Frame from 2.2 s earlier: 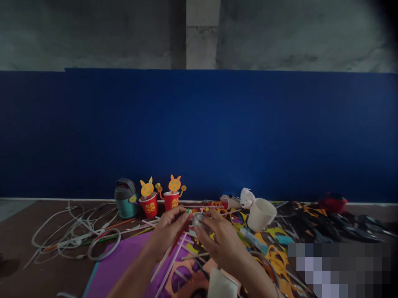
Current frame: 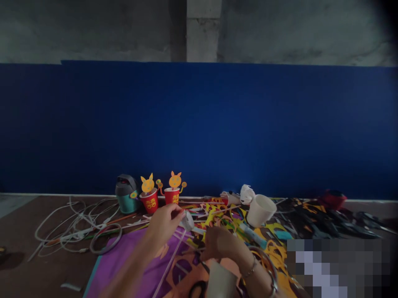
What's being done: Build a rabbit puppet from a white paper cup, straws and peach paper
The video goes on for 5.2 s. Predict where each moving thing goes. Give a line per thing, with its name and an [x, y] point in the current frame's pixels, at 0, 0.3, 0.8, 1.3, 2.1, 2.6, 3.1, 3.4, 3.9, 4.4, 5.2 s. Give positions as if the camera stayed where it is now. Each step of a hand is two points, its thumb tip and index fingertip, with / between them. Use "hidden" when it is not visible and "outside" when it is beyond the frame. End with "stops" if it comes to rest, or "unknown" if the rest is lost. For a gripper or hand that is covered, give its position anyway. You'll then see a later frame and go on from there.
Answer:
roll of clear tape: [188, 221] [188, 219] [183, 214] [190, 236] [194, 233] [198, 224] [194, 220] [190, 225] [186, 231] [183, 224] [182, 224]
bundle of red, green and white straws: [176, 222] [175, 221] [165, 214] [168, 236] [176, 239] [181, 239] [177, 237] [174, 216] [180, 223] [178, 216] [180, 214]
black-handled scissors: hidden hidden [202, 219] [207, 206] [203, 205] [205, 203] [211, 201] [214, 203] [212, 204] [218, 208] [214, 219]
left hand: [184, 212]/[183, 216] [183, 211]/[183, 214] [178, 204]/[178, 208] [187, 218]/[185, 221] [193, 213]/[191, 219] [193, 210]/[199, 208] [188, 206]/[191, 205] [187, 210]/[186, 217] [183, 224]/[191, 222] [179, 217]/[183, 215] [178, 214]/[183, 214]
right hand: [205, 257]/[211, 255] [203, 256]/[203, 256] [209, 209]/[210, 216] [212, 197]/[211, 202] [207, 232]/[192, 209] [199, 224]/[192, 210] [202, 207]/[196, 205] [210, 199]/[203, 198] [210, 206]/[209, 214] [219, 206]/[213, 214] [220, 233]/[207, 215]

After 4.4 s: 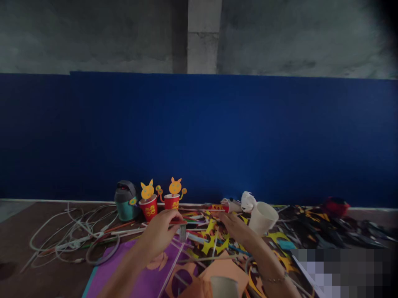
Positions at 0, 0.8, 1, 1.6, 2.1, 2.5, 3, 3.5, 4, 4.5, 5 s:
roll of clear tape: [183, 233] [182, 232] [184, 239] [186, 244] [188, 244] [189, 246] [188, 248] [203, 249] stops
bundle of red, green and white straws: [178, 223] [180, 222] [182, 225] [184, 230] [185, 231] [185, 232] [185, 226] [179, 240] [185, 243] [180, 234] [181, 233]
black-handled scissors: [219, 215] [215, 228] [207, 231] [205, 235] [205, 236] [205, 236] [204, 237] [213, 217] [204, 212] [207, 227] [207, 231]
left hand: [179, 225]/[183, 222] [178, 222]/[183, 222] [181, 227]/[186, 227] [184, 230]/[190, 232] [185, 232]/[191, 233] [186, 232]/[192, 233] [188, 227]/[190, 227] [192, 221]/[188, 213] [203, 230]/[201, 237] [191, 213]/[192, 221] [192, 217]/[192, 224]
right hand: [220, 214]/[213, 222] [221, 242]/[208, 223] [217, 244]/[203, 227] [217, 244]/[200, 233] [217, 245]/[200, 232] [218, 245]/[200, 234] [218, 246]/[201, 233] [205, 221]/[207, 208] [202, 222]/[202, 211] [202, 238]/[201, 223] [200, 243]/[193, 230]

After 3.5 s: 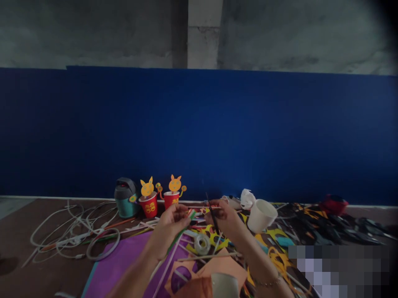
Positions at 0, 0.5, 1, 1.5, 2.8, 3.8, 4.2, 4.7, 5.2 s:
black-handled scissors: [212, 214] [203, 209] [207, 224] [206, 228] [207, 233] stops
left hand: [192, 218]/[188, 210] [203, 227]/[200, 234] [191, 210]/[192, 218] [191, 214]/[191, 221] [190, 214]/[189, 223] [192, 216]/[190, 227] [191, 218]/[193, 228] [191, 218]/[193, 229] [190, 218]/[190, 229]
right hand: [205, 218]/[206, 206] [201, 219]/[201, 208] [201, 235]/[200, 220] [200, 239]/[192, 227] [197, 240]/[194, 233] [194, 240]/[194, 235] [195, 241]/[194, 234] [195, 243]/[194, 232] [198, 241]/[198, 240]

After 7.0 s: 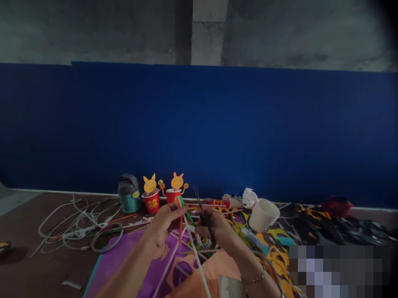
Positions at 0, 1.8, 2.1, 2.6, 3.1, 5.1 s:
bundle of red, green and white straws: [186, 224] [185, 225] [188, 228] [191, 225] [193, 233] [234, 212]
white paper cup: [231, 288] [231, 288] [231, 288] [231, 288] [231, 288] [199, 234]
left hand: [189, 209]/[189, 208] [191, 208]/[188, 211] [193, 211]/[192, 210] [194, 210]/[194, 212] [202, 220]/[199, 221] [199, 250]/[200, 225]
right hand: [194, 231]/[196, 216] [218, 225]/[213, 222] [197, 225]/[194, 220] [196, 227]/[196, 230] [196, 219]/[190, 215] [243, 204]/[235, 200]

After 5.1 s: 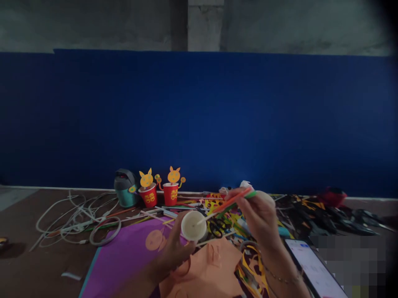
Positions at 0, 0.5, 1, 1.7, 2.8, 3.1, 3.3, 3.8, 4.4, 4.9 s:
bundle of red, green and white straws: [228, 204] [205, 215] [200, 218] [200, 232] [191, 230] [191, 232] [190, 234] [181, 236] [182, 236] [184, 222]
white paper cup: [193, 227] [193, 229] [190, 227] [194, 230] [190, 230] [190, 230] [190, 230] [190, 236] [191, 236] [189, 222]
left hand: [194, 241]/[195, 218] [195, 242]/[194, 216] [193, 239]/[192, 214] [195, 244]/[194, 219] [195, 243]/[195, 219] [195, 244]/[200, 222] [194, 247]/[200, 223] [195, 253]/[204, 234] [197, 254]/[204, 227] [197, 237]/[198, 229]
right hand: [236, 197]/[229, 193] [206, 214]/[199, 212] [199, 218]/[193, 217] [211, 231]/[203, 230] [198, 226]/[194, 233] [196, 227]/[193, 236] [196, 231]/[195, 238] [194, 233]/[193, 241] [193, 237]/[194, 245] [209, 210]/[203, 211]

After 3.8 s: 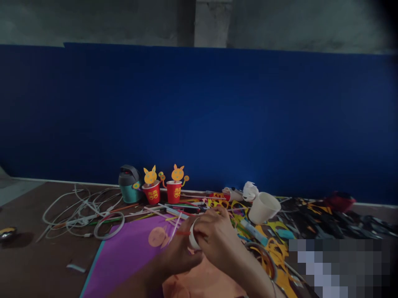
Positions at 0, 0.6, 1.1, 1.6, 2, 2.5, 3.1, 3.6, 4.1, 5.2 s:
bundle of red, green and white straws: [186, 234] [187, 234] [188, 220] [198, 221] [198, 219] [197, 224] [198, 233] [200, 227] [185, 210] [190, 220]
white paper cup: [195, 235] [196, 235] [195, 221] [197, 228] [196, 227] [201, 236] [201, 237] [198, 236] [188, 214] [198, 226]
left hand: [199, 251]/[209, 234] [201, 253]/[209, 227] [202, 236]/[203, 228] [206, 247]/[208, 238] [205, 247]/[208, 237] [203, 259]/[209, 238] [204, 257]/[211, 232] [207, 253]/[207, 224] [195, 226]/[195, 216] [209, 245]/[208, 230]
right hand: [200, 232]/[198, 240] [199, 236]/[199, 244] [216, 210]/[210, 211] [204, 224]/[202, 228] [209, 225]/[209, 225] [205, 221]/[202, 220] [203, 228]/[197, 229] [204, 235]/[199, 243] [213, 204]/[207, 209] [203, 218]/[198, 214]

